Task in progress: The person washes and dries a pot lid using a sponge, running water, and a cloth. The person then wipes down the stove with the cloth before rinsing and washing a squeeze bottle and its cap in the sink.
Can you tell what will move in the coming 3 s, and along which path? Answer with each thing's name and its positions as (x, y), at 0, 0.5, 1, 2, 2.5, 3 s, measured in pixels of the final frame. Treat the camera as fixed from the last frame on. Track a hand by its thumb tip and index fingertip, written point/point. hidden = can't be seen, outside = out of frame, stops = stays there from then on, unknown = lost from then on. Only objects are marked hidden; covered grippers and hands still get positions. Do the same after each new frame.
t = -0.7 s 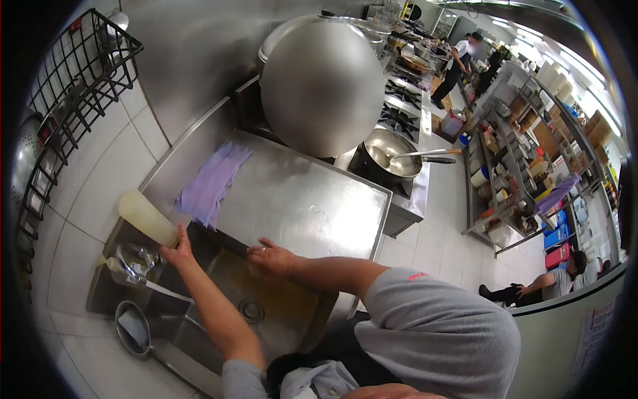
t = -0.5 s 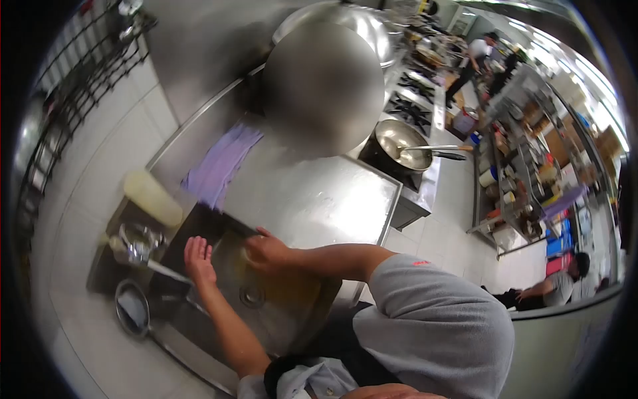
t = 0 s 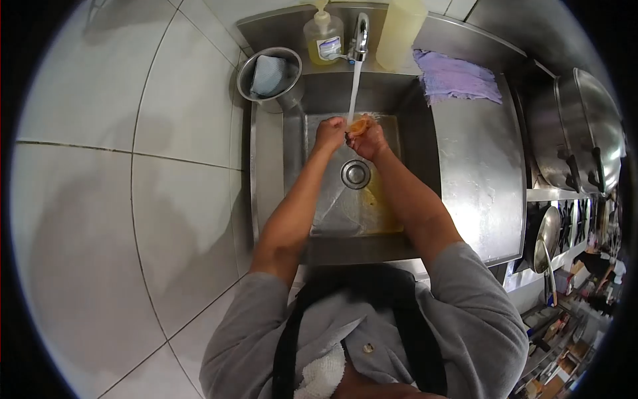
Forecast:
translucent squeeze bottle cap: (358, 127) (364, 127) (357, 127) (355, 141) (356, 135) (357, 134)
left hand: (345, 125)/(347, 121) (356, 136)/(364, 131) (351, 127)/(349, 124) (350, 146)/(348, 132) (361, 139)/(357, 125) (353, 128)/(354, 122)
right hand: (364, 115)/(349, 120) (370, 119)/(356, 120) (363, 117)/(359, 122) (366, 134)/(358, 130) (367, 135)/(361, 123) (363, 131)/(358, 121)

